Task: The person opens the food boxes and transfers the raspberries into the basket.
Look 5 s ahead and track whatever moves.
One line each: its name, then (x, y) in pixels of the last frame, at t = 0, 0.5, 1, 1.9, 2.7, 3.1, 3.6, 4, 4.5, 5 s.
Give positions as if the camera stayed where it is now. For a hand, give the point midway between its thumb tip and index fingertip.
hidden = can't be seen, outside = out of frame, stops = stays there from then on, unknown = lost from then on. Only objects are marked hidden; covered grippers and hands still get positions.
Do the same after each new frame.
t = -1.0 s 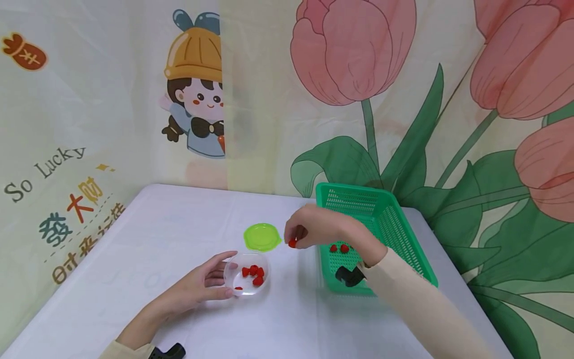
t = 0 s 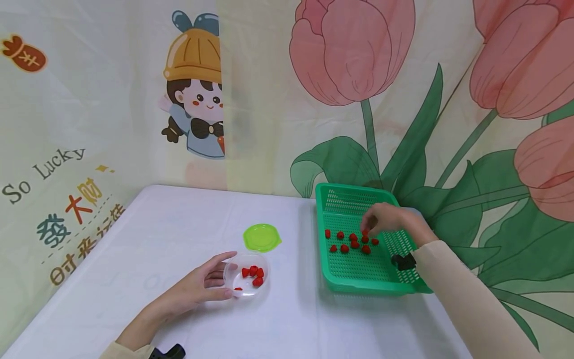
red raspberry: (365, 232) (374, 243) (376, 249) (375, 251) stops
right hand: (349, 233) (357, 242) (361, 247) (361, 250) (349, 239) (321, 236) (267, 251) (235, 267) (226, 280) (223, 286)

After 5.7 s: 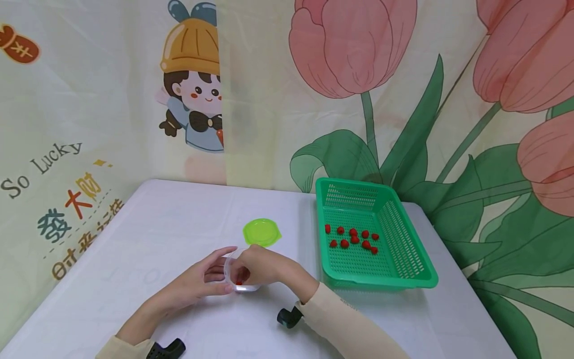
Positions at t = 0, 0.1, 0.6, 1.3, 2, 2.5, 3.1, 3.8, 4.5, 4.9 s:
red raspberry: (239, 282) (239, 282) (238, 281) (274, 254) (329, 230) (339, 237) (336, 249) (336, 254) (337, 259) (335, 261)
right hand: (225, 280) (225, 280) (224, 280) (259, 254) (313, 232) (323, 238) (320, 248) (320, 253) (319, 257) (320, 258)

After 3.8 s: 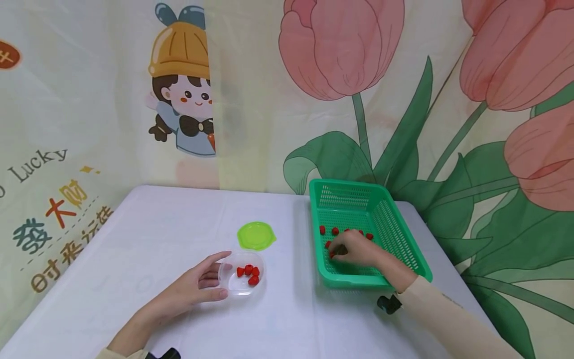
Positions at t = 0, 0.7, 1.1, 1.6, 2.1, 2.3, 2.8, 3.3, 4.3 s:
right hand: (315, 254) (315, 258) (315, 259) (314, 255) (308, 241) (294, 244) (255, 258) (242, 267) (234, 274)

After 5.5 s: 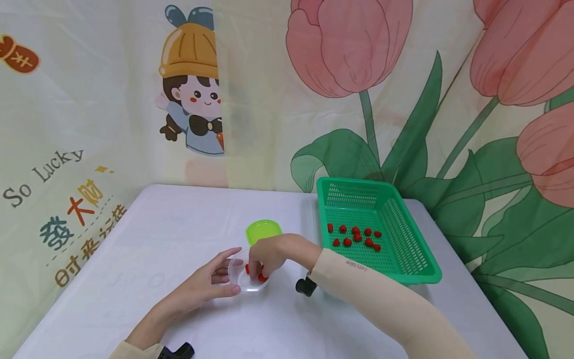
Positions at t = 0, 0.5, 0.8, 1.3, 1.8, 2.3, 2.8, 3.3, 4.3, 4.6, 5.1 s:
red raspberry: (262, 277) (262, 277) (263, 277) (264, 276) (264, 274) (284, 252) (328, 243) (348, 243) (348, 255) stops
right hand: (245, 276) (246, 276) (246, 276) (245, 274) (247, 268) (268, 251) (311, 242) (331, 242) (332, 252) stops

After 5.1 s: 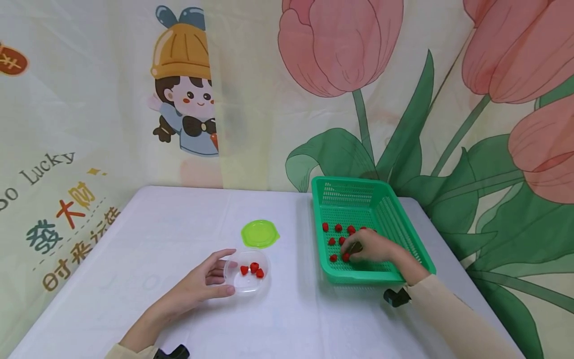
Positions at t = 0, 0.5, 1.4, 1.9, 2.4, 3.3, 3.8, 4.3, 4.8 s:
right hand: (330, 253) (313, 239) (253, 257) (244, 266) (242, 269) (241, 270) (243, 272) (244, 274) (241, 276)

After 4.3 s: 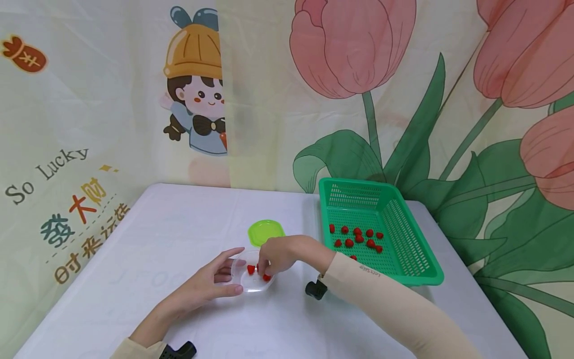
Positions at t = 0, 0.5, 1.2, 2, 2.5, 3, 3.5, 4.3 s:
red raspberry: (266, 277) (265, 280) (265, 283) (263, 284) (261, 285) (261, 285) (261, 284) (292, 240)
right hand: (251, 273) (248, 275) (248, 277) (248, 281) (247, 283) (247, 284) (247, 280) (279, 240)

